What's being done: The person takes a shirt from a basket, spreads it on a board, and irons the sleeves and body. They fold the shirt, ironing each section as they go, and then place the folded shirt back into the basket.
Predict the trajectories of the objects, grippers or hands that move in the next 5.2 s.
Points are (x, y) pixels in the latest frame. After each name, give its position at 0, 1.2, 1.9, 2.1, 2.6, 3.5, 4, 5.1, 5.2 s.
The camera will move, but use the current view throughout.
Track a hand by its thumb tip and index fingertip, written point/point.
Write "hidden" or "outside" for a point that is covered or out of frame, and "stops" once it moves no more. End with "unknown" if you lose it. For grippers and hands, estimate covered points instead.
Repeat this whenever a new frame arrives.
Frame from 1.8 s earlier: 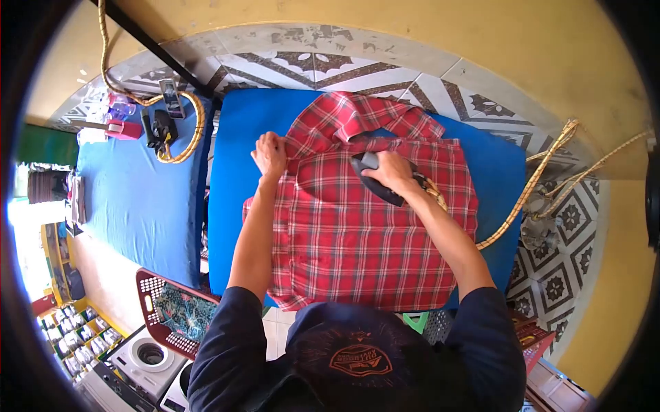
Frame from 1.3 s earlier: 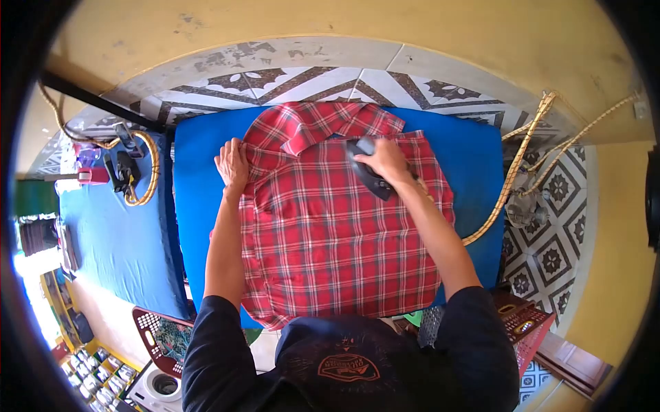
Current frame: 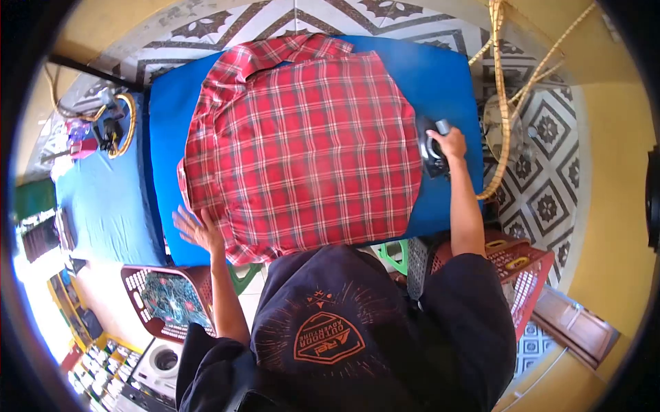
red plaid shirt: (307, 154) (285, 140) (279, 139) (284, 133) (281, 130) (265, 134) (292, 127) (284, 134) (281, 137)
black steam iron with yellow hose: (434, 147) (441, 146) (441, 146) (441, 146) (441, 146) (441, 146) (441, 146) (434, 147) (420, 147)
left hand: (209, 210)/(186, 208) (187, 183)/(174, 181) (174, 189)/(164, 186) (210, 206)/(204, 210) (198, 183)/(199, 188) (200, 195)/(199, 199) (204, 195)/(193, 188) (196, 222)/(195, 224) (192, 218)/(193, 220)
right hand: (427, 132)/(448, 131) (390, 152)/(396, 151) (390, 151)/(397, 153) (388, 154)/(396, 155) (389, 144)/(397, 140) (220, 73)/(225, 62) (395, 142)/(400, 139) (425, 135)/(440, 122) (407, 140)/(423, 123)

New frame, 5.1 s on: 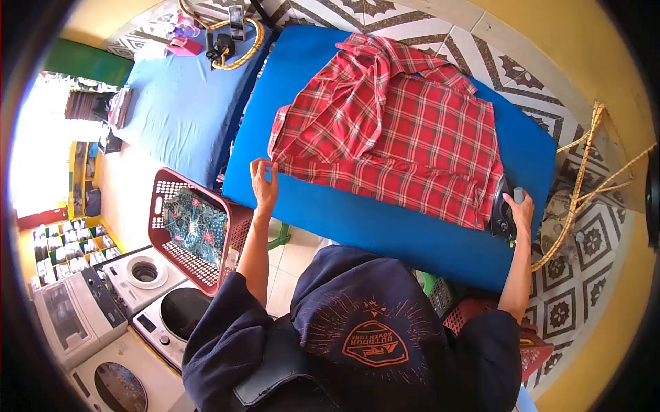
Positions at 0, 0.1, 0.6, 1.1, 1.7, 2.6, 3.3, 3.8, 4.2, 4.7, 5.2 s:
red plaid shirt: (392, 134) (388, 135) (384, 128) (396, 130) (376, 111) (386, 124) (391, 130) (394, 126) (400, 130) (393, 118) (386, 148)
black steam iron with yellow hose: (505, 209) (499, 202) (382, 180) (478, 204) (514, 202) stops
left hand: (277, 164)/(273, 166) (276, 159)/(274, 161) (278, 161)/(273, 169) (279, 160)/(273, 170) (282, 154)/(278, 156) (289, 152)/(283, 150) (285, 155)/(280, 148) (308, 157)/(309, 137) (323, 81)/(314, 63) (316, 86)/(322, 74) (297, 112)/(306, 108)
right hand: (505, 195)/(520, 189) (494, 191)/(510, 183) (365, 171)/(379, 160) (479, 184)/(495, 189) (355, 47)/(360, 41) (517, 123)/(513, 111) (486, 195)/(500, 186) (492, 188)/(504, 172) (514, 148)/(517, 136) (497, 123)/(503, 119) (481, 194)/(481, 183)

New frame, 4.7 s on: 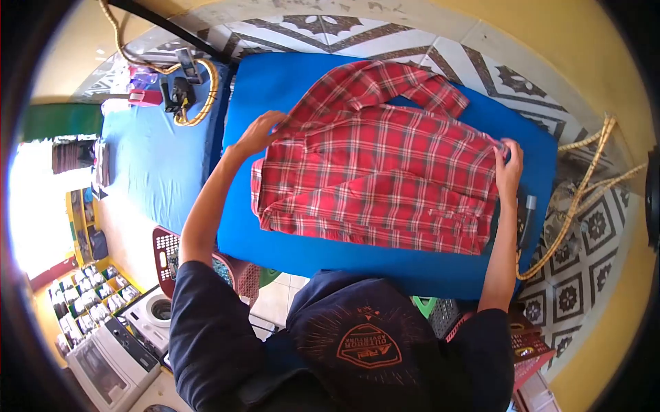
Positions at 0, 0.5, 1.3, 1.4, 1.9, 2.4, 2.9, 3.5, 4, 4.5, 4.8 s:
red plaid shirt: (376, 167) (373, 199) (374, 210) (385, 214) (376, 207) (357, 202) (364, 200) (389, 209) (384, 208) (400, 212) (396, 229)
black steam iron with yellow hose: (524, 221) (524, 221) (524, 221) (524, 221) (509, 215) (477, 199) (414, 183) (490, 217) (478, 236) (498, 251) (498, 251)
left hand: (285, 138)/(289, 121) (271, 171)/(279, 164) (289, 185)/(293, 168) (289, 187)/(294, 170) (265, 154)/(261, 157) (284, 148)/(277, 148) (273, 140)/(270, 144) (282, 147)/(272, 142) (301, 181)/(297, 173) (291, 198)/(294, 170) (294, 184)/(298, 163)
right hand: (495, 150)/(502, 145) (478, 227)/(478, 217) (454, 257)/(452, 239) (440, 305)/(437, 291) (516, 198)/(528, 199) (469, 188)/(481, 172) (404, 171)/(426, 162) (486, 208)/(498, 206) (473, 227)/(484, 224) (425, 280)/(436, 280) (465, 310)/(467, 315)

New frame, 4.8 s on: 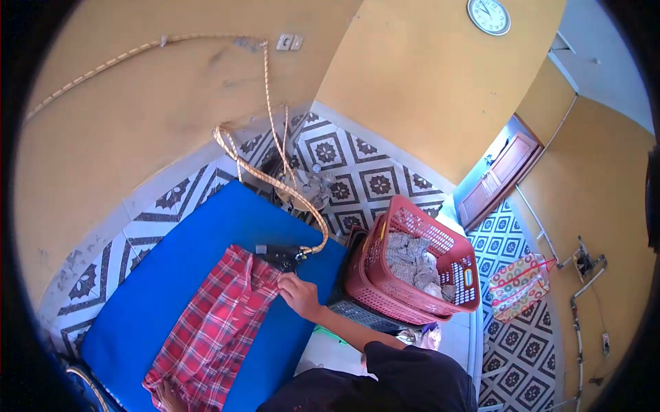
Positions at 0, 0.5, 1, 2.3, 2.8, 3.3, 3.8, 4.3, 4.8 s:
red plaid shirt: (217, 330) (207, 340) (211, 332) (231, 322) (185, 361) (187, 370) (197, 363) (202, 364) (198, 376)
black steam iron with yellow hose: (278, 259) (278, 259) (278, 259) (278, 259) (278, 259) (278, 259) (278, 259) (262, 259) (156, 358)
left hand: (181, 390)/(167, 378) (166, 383)/(156, 373) (167, 375)/(161, 376) (290, 280)/(279, 269) (162, 365)/(159, 352) (149, 393)/(151, 374) (172, 376)/(160, 371) (151, 364)/(150, 367) (160, 394)/(164, 401)
right hand: (282, 292)/(284, 291) (266, 271)/(265, 271) (236, 271)/(230, 265) (263, 272)/(254, 278) (182, 353)/(169, 328) unknown

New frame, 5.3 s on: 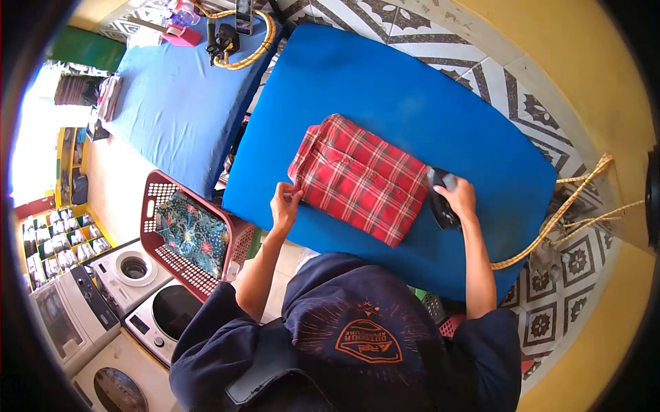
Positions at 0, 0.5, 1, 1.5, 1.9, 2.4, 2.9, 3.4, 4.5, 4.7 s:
red plaid shirt: (359, 179) (349, 198) (349, 198) (377, 195) (479, 212) (418, 197) (418, 197) (409, 198) (407, 188) (409, 187)
black steam iron with yellow hose: (444, 199) (364, 207) (401, 245) (506, 321) (506, 321) (480, 269) (476, 261) (433, 176) (398, 209) (394, 213)
left hand: (303, 192)/(291, 189) (287, 179)/(278, 168) (338, 189)/(338, 164) (421, 176)/(419, 156) (424, 167)/(440, 157) (354, 210)/(352, 202) (392, 209)/(388, 200) (351, 216)/(347, 214) (344, 215)/(338, 217) (342, 214)/(337, 216)
right hand: (434, 187)/(446, 178) (343, 185)/(358, 174) (403, 212)/(419, 208) (396, 234)/(405, 232) (475, 267)/(486, 271) (479, 255)/(497, 251) (471, 251)/(484, 241) (409, 162)/(425, 153) (382, 199)/(396, 190) (376, 208)/(390, 197)

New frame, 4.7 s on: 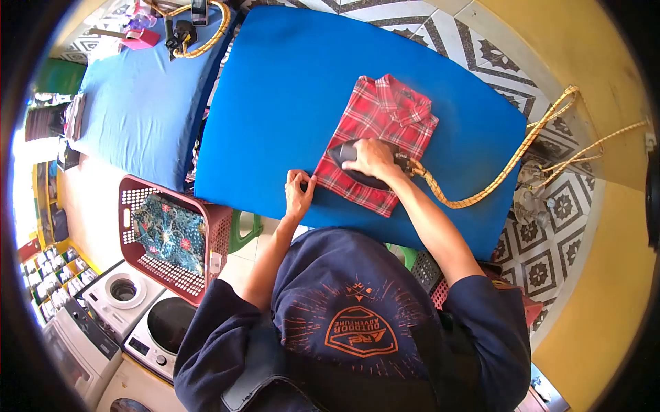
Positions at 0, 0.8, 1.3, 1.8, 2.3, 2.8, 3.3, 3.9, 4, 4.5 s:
red plaid shirt: (376, 139) (379, 144) (377, 140) (375, 142) (381, 141) (383, 135) (383, 135) (387, 140) (385, 142) (171, 236)
black steam iron with yellow hose: (365, 163) (383, 208) (428, 138) (405, 128) (328, 185) (389, 115) (424, 110) (473, 145) stops
left hand: (313, 176)/(309, 180) (369, 83)/(362, 77) (372, 79)/(367, 76) (377, 78)/(372, 75) (376, 73)/(369, 75) (338, 119)/(340, 103) unknown
right hand: (346, 164)/(359, 151) (368, 197)/(383, 200) (434, 119)/(445, 136) (393, 121)/(408, 123) (301, 202)/(311, 194) (366, 113)/(384, 107) (416, 95)/(433, 98) (413, 175)/(421, 176) (390, 183)/(399, 184) (175, 215)/(177, 195)

